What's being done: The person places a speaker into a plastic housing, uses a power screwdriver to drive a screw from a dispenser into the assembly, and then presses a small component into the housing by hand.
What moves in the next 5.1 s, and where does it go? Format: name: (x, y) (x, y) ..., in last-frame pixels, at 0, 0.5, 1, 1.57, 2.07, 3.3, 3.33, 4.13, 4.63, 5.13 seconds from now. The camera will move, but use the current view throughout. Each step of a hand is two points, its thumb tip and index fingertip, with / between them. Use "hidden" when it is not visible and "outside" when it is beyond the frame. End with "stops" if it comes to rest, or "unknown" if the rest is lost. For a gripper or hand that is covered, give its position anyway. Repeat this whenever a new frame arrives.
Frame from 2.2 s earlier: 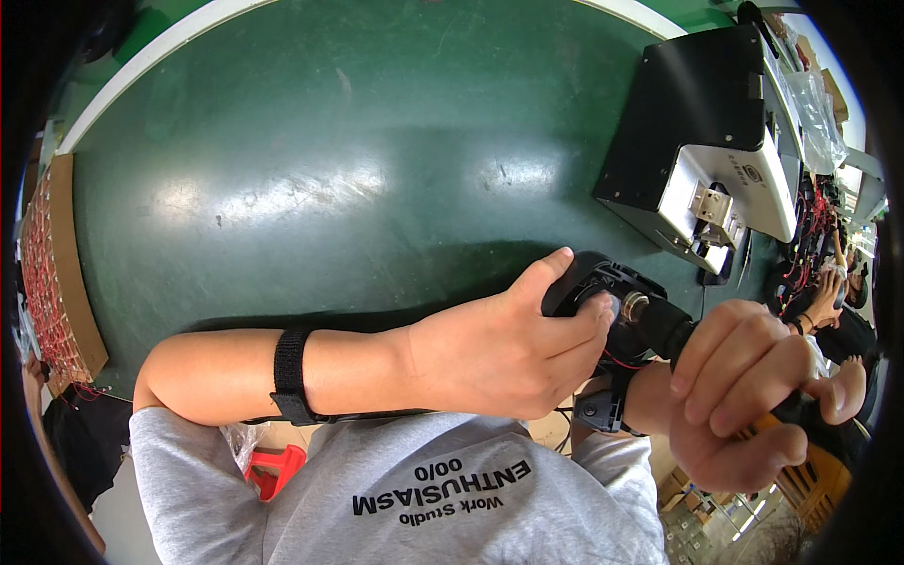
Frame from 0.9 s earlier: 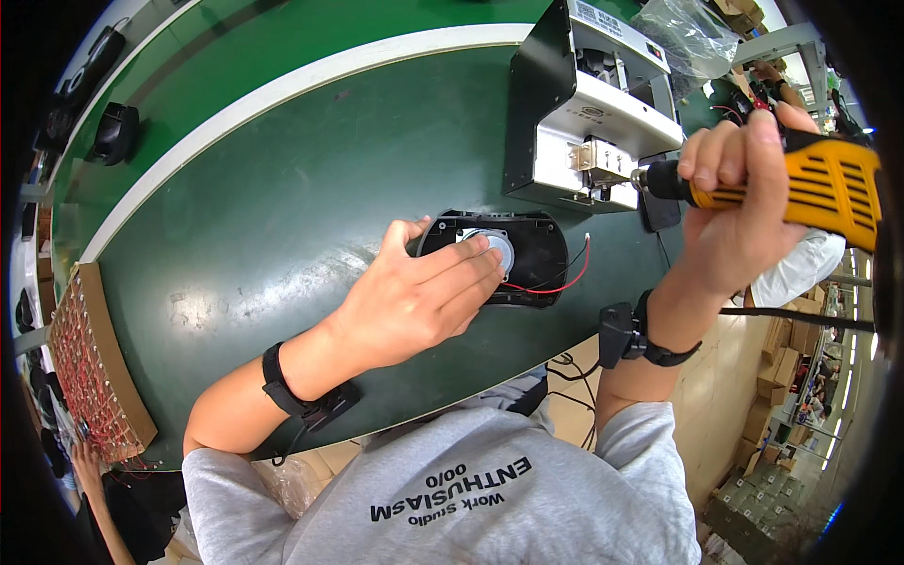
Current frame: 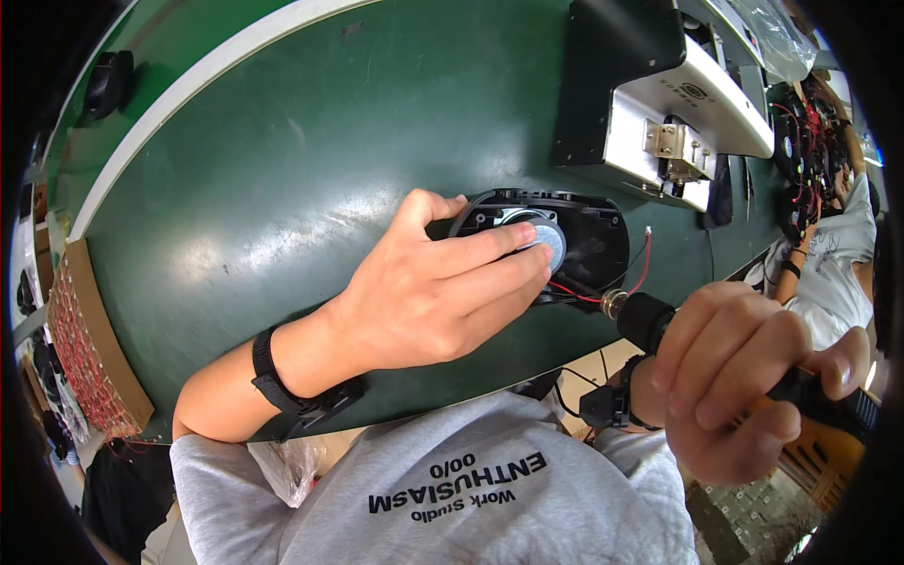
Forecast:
yellow power screwdriver: (777, 395) (775, 389) (763, 405) (749, 415) (751, 420) (822, 174) (816, 155) (836, 171) (819, 171) (800, 167)
black plastic housing with speaker: (544, 247) (541, 245) (541, 246) (540, 243) (541, 244) (337, 38) (322, 17) outside stops
black plastic housing: hidden hidden hidden hidden hidden hidden hidden hidden (39, 205) (51, 180)
left hand: (504, 287)/(533, 274) (509, 285)/(537, 273) (510, 282)/(534, 270) (513, 282)/(538, 269) (515, 285)/(541, 270) (373, 115)/(365, 49) (358, 87)/(345, 24) (314, 29)/(293, 44) (79, 141)/(53, 157) (101, 140)/(85, 139)
right hand: (772, 450)/(842, 371) (754, 420)/(816, 353) (737, 426)/(807, 361) (727, 442)/(795, 379) (713, 441)/(790, 388) (762, 194)/(776, 102) (716, 170)/(741, 79) (478, 152)/(452, 127) (449, 166)/(428, 148) (453, 155)/(434, 144)

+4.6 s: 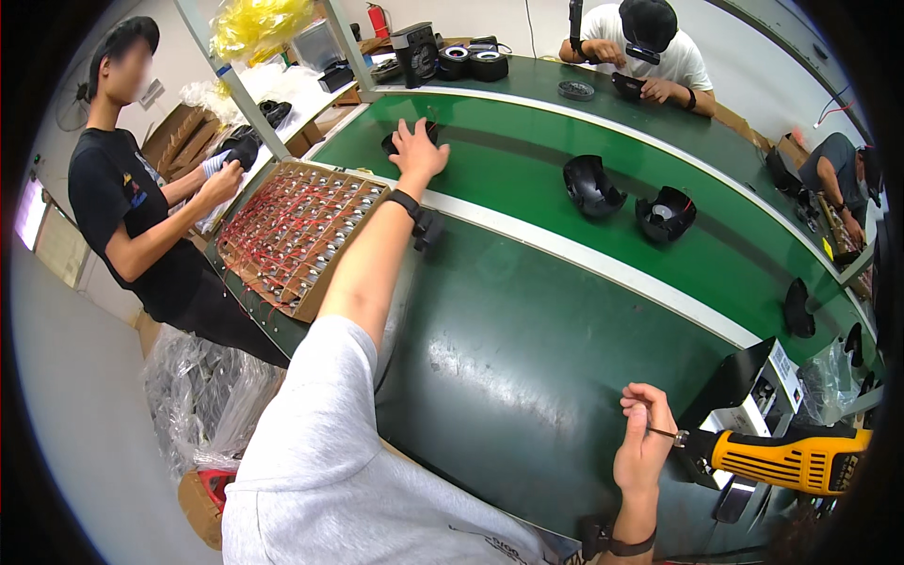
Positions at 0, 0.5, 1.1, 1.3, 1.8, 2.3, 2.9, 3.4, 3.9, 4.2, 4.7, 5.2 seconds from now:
yellow power screwdriver: (784, 458) (774, 456) (813, 450) (813, 450) (813, 450) (813, 450) (813, 450) (813, 450) (813, 450) (813, 450) (813, 450) (795, 503)
black plastic housing: (410, 138) (442, 153) (629, 423) (644, 456) (637, 471) stops
small round speaker with red wire: hidden hidden (624, 415) (636, 446) (632, 464) stops
left hand: (447, 147)/(425, 124) (462, 173)/(455, 155) (589, 462)/(615, 442) (580, 484)/(630, 459) (592, 494)/(654, 443) (589, 490)/(647, 447) (585, 484)/(637, 465) (587, 483)/(630, 470) (585, 481)/(626, 469) (585, 482)/(626, 469) (586, 483)/(626, 473) (586, 487)/(623, 479)
right hand: (641, 402)/(633, 391) (645, 399)/(638, 391) (642, 456)/(652, 433) (654, 470)/(666, 447) (620, 481)/(640, 479) (618, 471)/(642, 471) (621, 474)/(644, 474) (803, 482)/(821, 465) (625, 482)/(649, 479) (621, 478)/(645, 481) (764, 506)/(775, 492) (820, 483)/(819, 469)

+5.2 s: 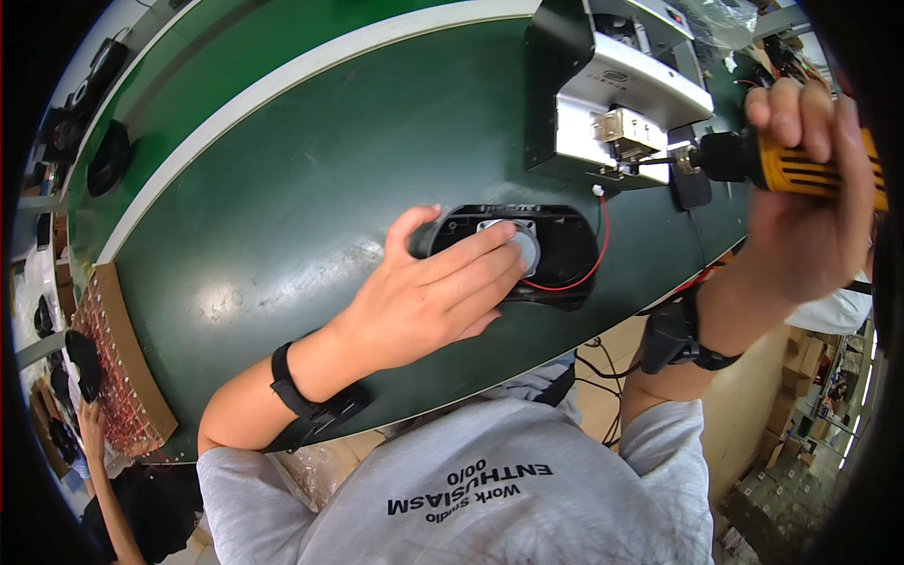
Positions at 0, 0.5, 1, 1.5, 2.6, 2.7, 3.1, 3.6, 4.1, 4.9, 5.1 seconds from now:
yellow power screwdriver: (802, 164) (808, 145) (797, 196) (715, 220) (665, 195) (668, 193) (824, 212) (811, 163) (769, 308) (706, 280) (699, 295)
black plastic housing: (511, 256) (514, 257) (522, 252) (537, 244) (530, 248) (530, 247) (528, 251) (501, 245) (505, 249) stops
small round speaker with red wire: (514, 250) (513, 247) (514, 245) (527, 238) (517, 235) (517, 234) (518, 242) (495, 238) stops
left hand: (488, 310)/(517, 269) (476, 301)/(514, 271) (498, 293)/(519, 270) (514, 299)/(525, 276) (513, 300)/(519, 286) (513, 299)/(517, 286) (499, 288)/(520, 265) (467, 298)/(500, 256) (473, 297)/(504, 261) (483, 292)/(505, 265) (486, 289)/(506, 265)
right hand: (847, 137)/(830, 112) (777, 87)/(780, 62) unknown

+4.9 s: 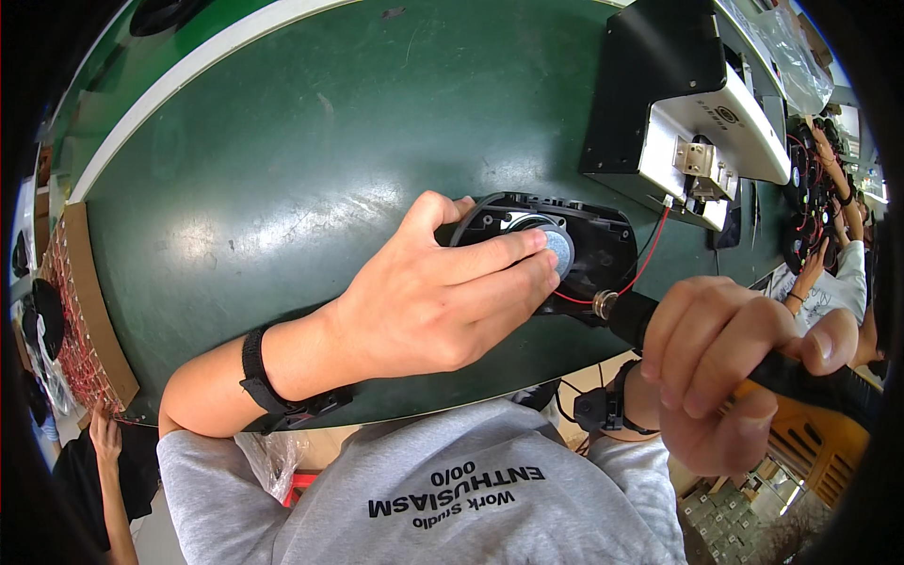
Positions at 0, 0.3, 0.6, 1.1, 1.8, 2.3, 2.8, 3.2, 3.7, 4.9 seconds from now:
yellow power screwdriver: (770, 381) (764, 398) (748, 403) (774, 415) (869, 231) (869, 231) hidden hidden hidden (328, 255)
black plastic housing: (548, 256) (550, 255) (551, 258) (544, 249) outside outside stops
small round speaker with red wire: (548, 249) (549, 249) (550, 251) (539, 240) hidden hidden hidden hidden outside hidden
black tweezers: hidden hidden hidden hidden (817, 283) (782, 234) (759, 209) (747, 196) (837, 193) (732, 110)
left hand: (506, 300)/(542, 278) (511, 298)/(544, 279) (513, 297)/(545, 281) (505, 294)/(545, 263) outside (705, 180)/(738, 58) (715, 100)/(729, 54) outside (114, 55)/(110, 124) (239, 316)/(415, 353)
right hand: (749, 429)/(823, 337) (732, 438)/(812, 349) (714, 427)/(791, 359) (689, 398)/(757, 324) (715, 334)/(760, 258) (783, 111)/(789, 85) (753, 69)/(756, 47) (743, 208)/(755, 202) (845, 193)/(845, 171) (736, 95)/(749, 67)

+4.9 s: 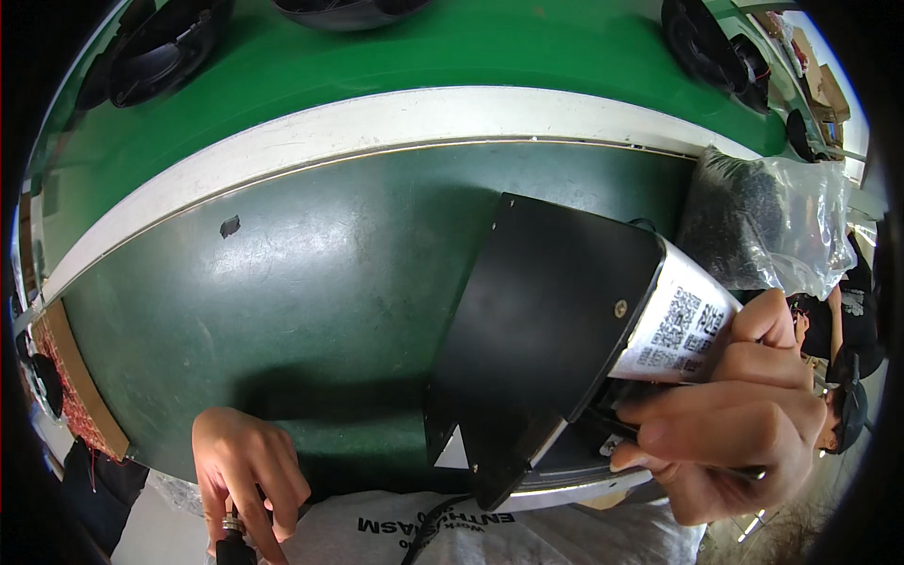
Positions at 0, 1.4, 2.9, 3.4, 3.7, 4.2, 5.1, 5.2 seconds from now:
yellow power screwdriver: (234, 552) (225, 548) outside hidden hidden outside outside outside
black tweezers: (621, 424) (621, 417) hidden hidden (759, 364) (745, 320) (735, 322) (734, 322)
left hand: (209, 546)/(282, 561) (202, 523)/(276, 555) (179, 549)/outside (154, 523)/(219, 559) (177, 521)/(235, 547) (168, 497)/(235, 533) (150, 502)/(224, 546) (147, 503)/(221, 545)
right hand: (620, 437)/(662, 430) (619, 418)/(658, 428) (756, 370)/(772, 310) (791, 452)/(783, 434) (770, 361)/(761, 336) (749, 318)/(749, 272) (783, 383)/(795, 340) (771, 363)/(777, 319)

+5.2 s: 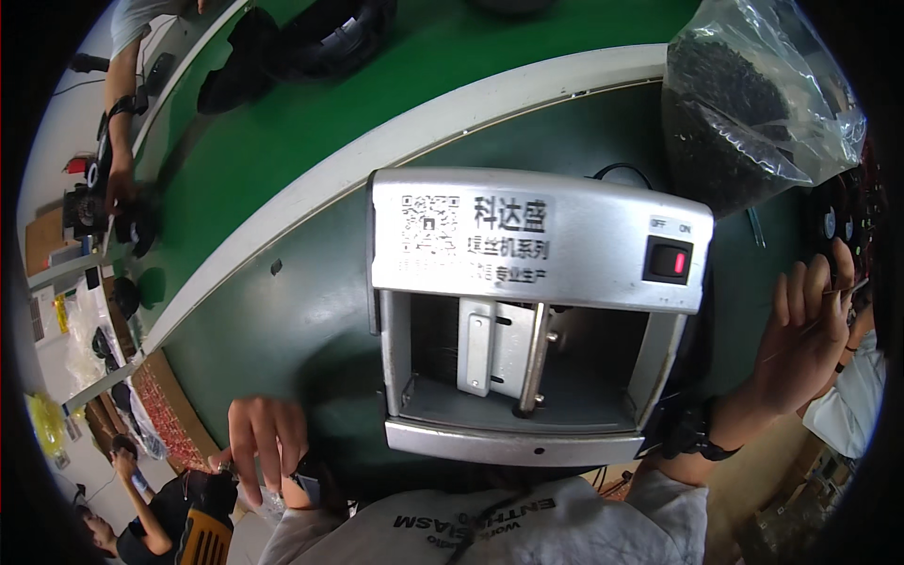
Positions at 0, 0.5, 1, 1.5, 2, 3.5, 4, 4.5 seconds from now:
yellow power screwdriver: (205, 537) (154, 559) outside (165, 564) (170, 557) hidden (203, 491) (207, 488)
black tweezers: (785, 262) (791, 267) (794, 287) (804, 310) (794, 317) (606, 347) (635, 366) (653, 372)
left hand: (206, 455)/(259, 497) (222, 440)/(240, 471) (208, 446)/(245, 469) (196, 422)/(237, 448) (201, 418)/(237, 444) unknown
right hand: (835, 296)/(831, 236) (826, 257)/(815, 215) (831, 264)/(807, 205) (799, 294)/(790, 255) (822, 321)/(792, 243) (622, 383)/(555, 349) (624, 402)/(586, 368) (582, 402)/(534, 362)

